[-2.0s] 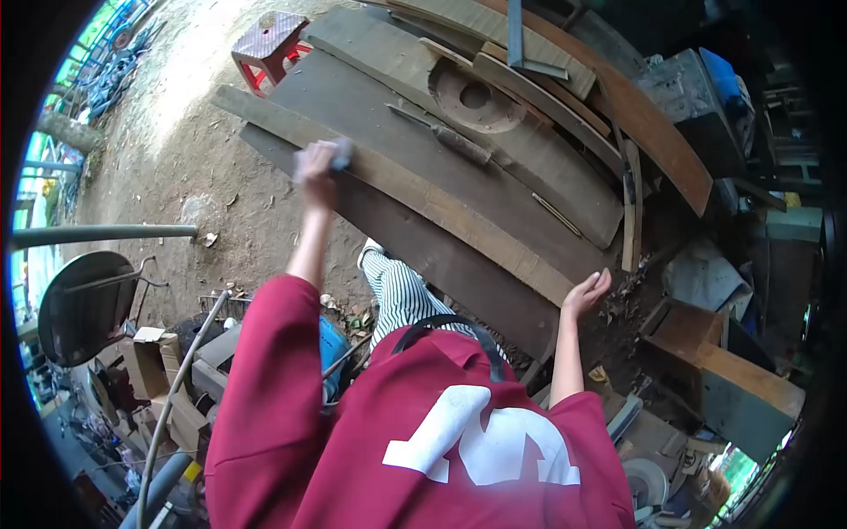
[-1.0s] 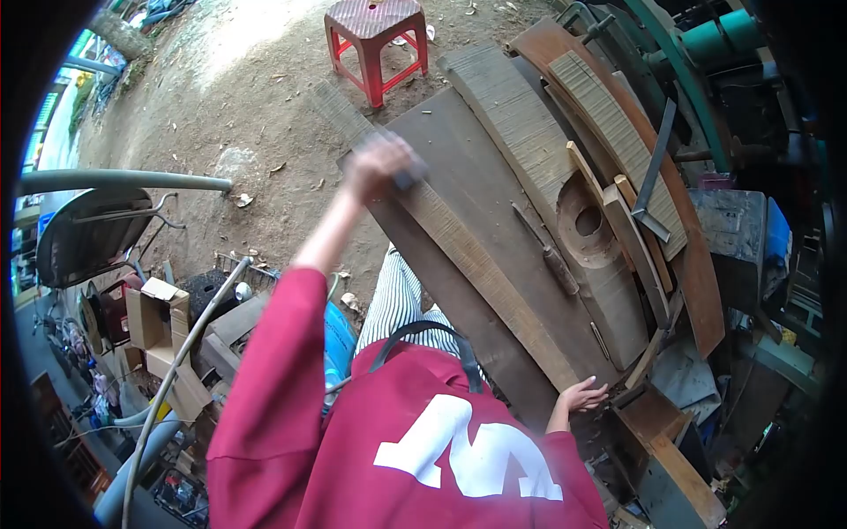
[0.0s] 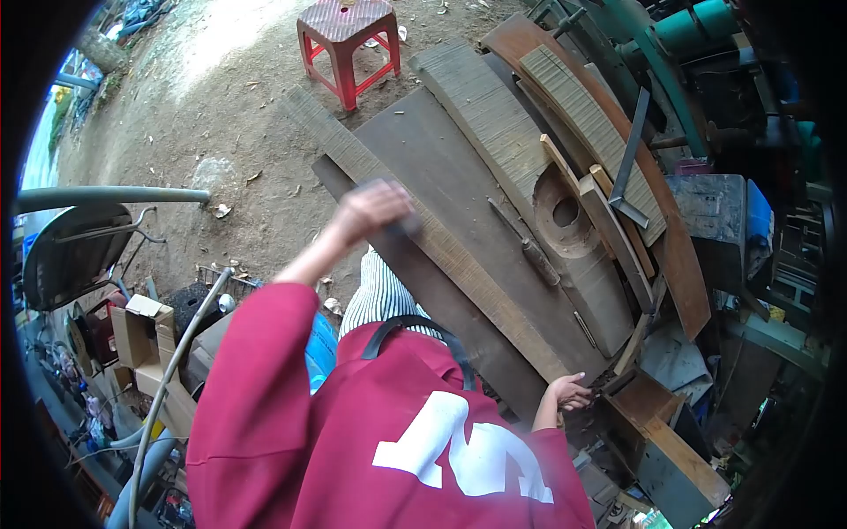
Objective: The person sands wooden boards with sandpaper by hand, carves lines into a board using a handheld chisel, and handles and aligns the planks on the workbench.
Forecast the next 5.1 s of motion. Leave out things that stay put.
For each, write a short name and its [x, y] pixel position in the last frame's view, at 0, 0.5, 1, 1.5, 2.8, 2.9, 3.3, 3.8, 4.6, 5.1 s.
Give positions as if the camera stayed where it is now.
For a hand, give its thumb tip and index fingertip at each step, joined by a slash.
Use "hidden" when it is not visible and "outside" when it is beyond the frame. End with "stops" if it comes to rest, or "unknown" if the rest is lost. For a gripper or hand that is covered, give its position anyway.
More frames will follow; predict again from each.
grey sandpaper piece: [397, 216] [399, 218] [398, 212] [410, 222] [341, 183] [312, 130] [339, 163] [290, 108] [421, 237] [456, 267]
long narrow wooden plank: [434, 241] [437, 244] [435, 243] [437, 246] [422, 224] [423, 225] [425, 227] [424, 227] [424, 216] [446, 237]
left hand: [389, 210]/[406, 204] [390, 210]/[408, 201] [385, 205]/[407, 195] [405, 216]/[422, 206] [334, 172]/[349, 166] [303, 123]/[315, 118] [336, 151]/[347, 146] [286, 106]/[297, 97] [423, 250]/[442, 238] [447, 266]/[463, 252]
right hand: [582, 372]/[592, 387] [560, 374]/[562, 399] [558, 375]/[564, 398] [560, 363]/[568, 381] [559, 362]/[559, 389] [559, 362]/[558, 388] [560, 360]/[559, 386] [560, 361]/[558, 388] [559, 360]/[562, 387] [573, 381]/[585, 372]

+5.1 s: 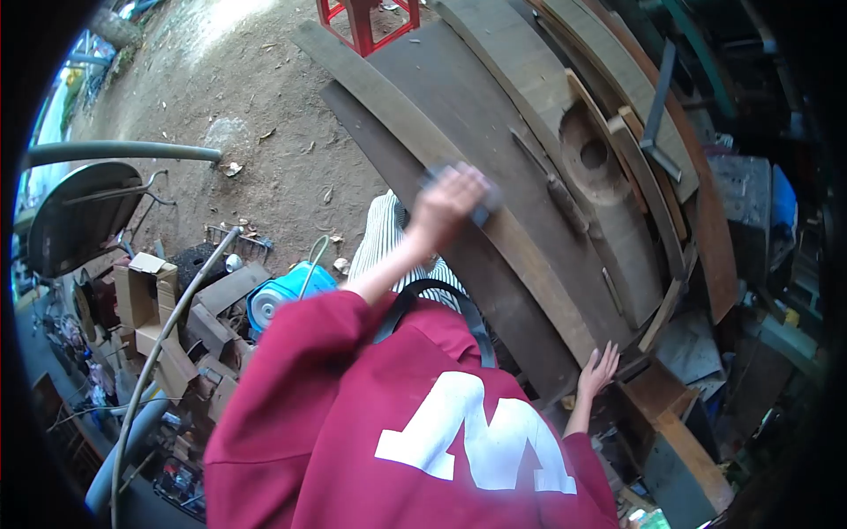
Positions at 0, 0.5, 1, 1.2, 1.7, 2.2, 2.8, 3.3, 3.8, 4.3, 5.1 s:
grey sandpaper piece: [474, 198] [401, 148] [508, 288] [430, 252] [375, 305] [372, 299] [377, 303] [380, 305] [368, 317] [374, 312] [384, 315]
long narrow wooden plank: [463, 179] [500, 229] [525, 255] [536, 266] [607, 352] [607, 352] [607, 352] [607, 352] [502, 228] [476, 250] [505, 247]
left hand: [463, 198]/[482, 182] [395, 156]/[400, 135] [492, 287]/[517, 275] [415, 264]/[430, 240] [372, 319]/[369, 296] [368, 315]/[359, 296] [373, 309]/[365, 293] [380, 309]/[370, 297] [373, 325]/[365, 309] [381, 321]/[368, 307] [388, 327]/[378, 311]
right hand: [597, 351]/[610, 343] [611, 347]/[626, 337] [613, 349]/[628, 342] [619, 352]/[634, 347] outside outside outside outside [563, 333]/[583, 317] [548, 347]/[561, 344] [569, 343]/[578, 340]

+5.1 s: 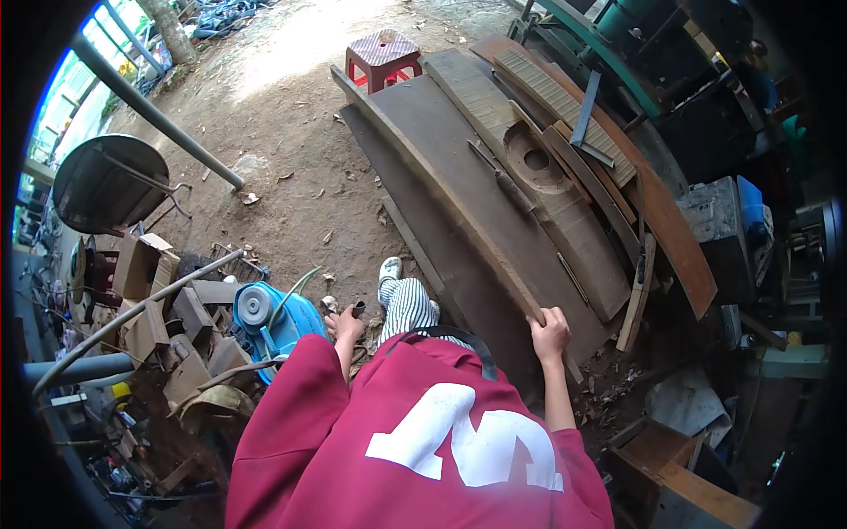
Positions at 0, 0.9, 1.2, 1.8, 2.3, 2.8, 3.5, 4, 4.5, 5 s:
grey sandpaper piece: [357, 309] [353, 322] [351, 320] [360, 318] [363, 292] [475, 253] [404, 145] [410, 160] [425, 183] [443, 202]
long narrow wooden plank: [457, 205] [466, 206] [456, 218] [452, 232] [449, 223] [453, 198] [456, 208] [458, 214] [463, 218] [470, 227]
left hand: [359, 320]/[353, 306] [357, 330]/[351, 317] [355, 329]/[347, 316] [363, 326]/[356, 319] [372, 296]/[360, 288] [475, 257]/[490, 252] [402, 149]/[413, 134] [414, 174]/[427, 162] [421, 190]/[434, 171] [443, 209]/[455, 192]
right hand: [531, 317]/[540, 313] [544, 310]/[552, 304] [530, 312]/[541, 296] [504, 333]/[536, 312] [507, 324]/[534, 316] [555, 309]/[574, 306] unknown

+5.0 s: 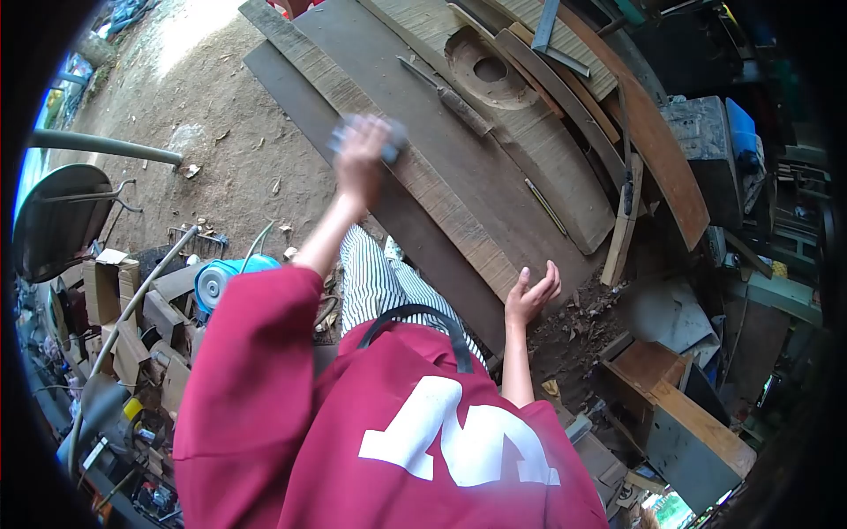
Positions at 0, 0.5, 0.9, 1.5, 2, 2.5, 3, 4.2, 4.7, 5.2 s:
grey sandpaper piece: [373, 139] [377, 146] [367, 123] [443, 208] [450, 211] [427, 185] [432, 182] [412, 162] [328, 81] [313, 57]
long narrow wooden plank: [410, 165] [413, 170] [410, 167] [407, 162] [406, 165] [400, 155] [407, 163] [375, 158] stops
left hand: [375, 148]/[386, 124] [375, 152]/[387, 132] [378, 137]/[389, 125] [443, 209]/[452, 192] [444, 212]/[464, 197] [419, 186]/[439, 167] [429, 184]/[442, 168] [403, 166]/[429, 156] [335, 85]/[344, 72] [317, 57]/[326, 48]
right hand: [526, 268]/[552, 262] [531, 271]/[555, 266] [533, 272]/[555, 267] [530, 271]/[554, 265] [528, 267]/[552, 261] [529, 268]/[552, 262] [531, 269]/[553, 263] [541, 275]/[559, 279] [543, 280]/[558, 290] [546, 280]/[559, 292]

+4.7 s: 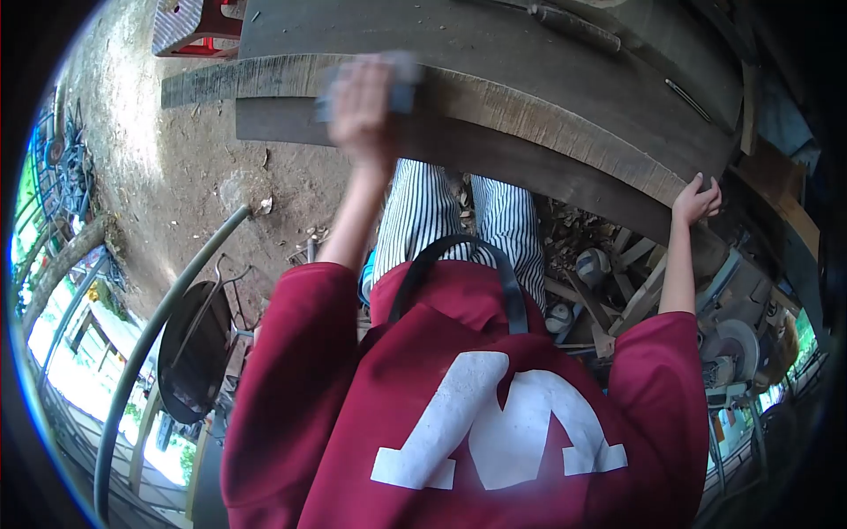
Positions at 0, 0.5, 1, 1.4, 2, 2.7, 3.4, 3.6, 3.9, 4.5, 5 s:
grey sandpaper piece: [377, 87] [321, 73] [246, 81] [478, 136] [459, 110] [274, 73] [277, 96] [183, 90] [234, 92] [182, 82] [262, 103]
long narrow wooden plank: [457, 97] [457, 87] [455, 84] [452, 78] [463, 72] [442, 69] [443, 68] [438, 64] [442, 62] [449, 60] [447, 66]
left hand: [391, 84]/[386, 62] [326, 68]/[325, 49] [238, 84]/[234, 74] [477, 140]/[491, 124] [460, 118]/[471, 104] [266, 80]/[269, 63] [280, 102]/[279, 79] [190, 96]/[185, 76] [228, 97]/[223, 78] [179, 85]/[169, 82] [262, 106]/[264, 84]

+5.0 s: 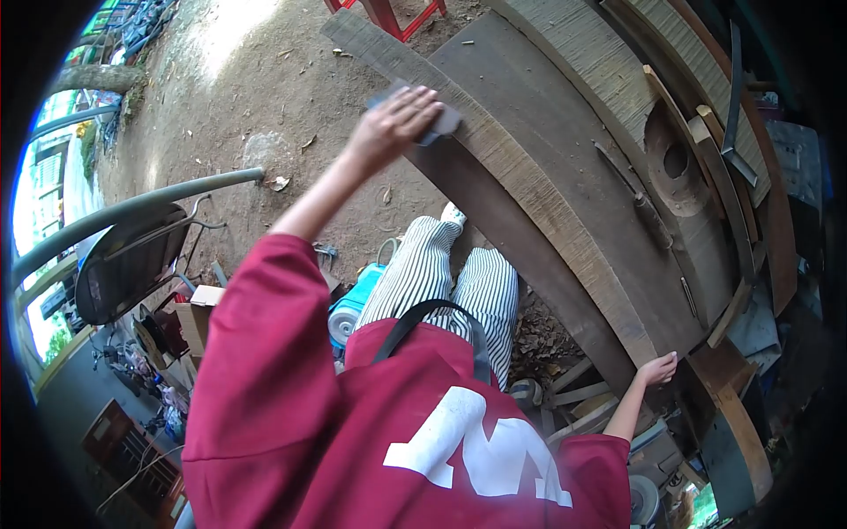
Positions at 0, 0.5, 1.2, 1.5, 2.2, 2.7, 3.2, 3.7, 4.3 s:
grey sandpaper piece: [422, 115] [462, 139] [457, 115] [425, 67] [492, 148] [480, 124] [429, 55] [447, 49] [431, 59]
left hand: [418, 117]/[438, 103] [463, 131]/[473, 130] [450, 101]/[447, 104] [410, 75]/[411, 72] [486, 139]/[491, 133] [467, 122]/[470, 118] [413, 56]/[412, 57] [440, 49]/[439, 48] [419, 65]/[419, 59]

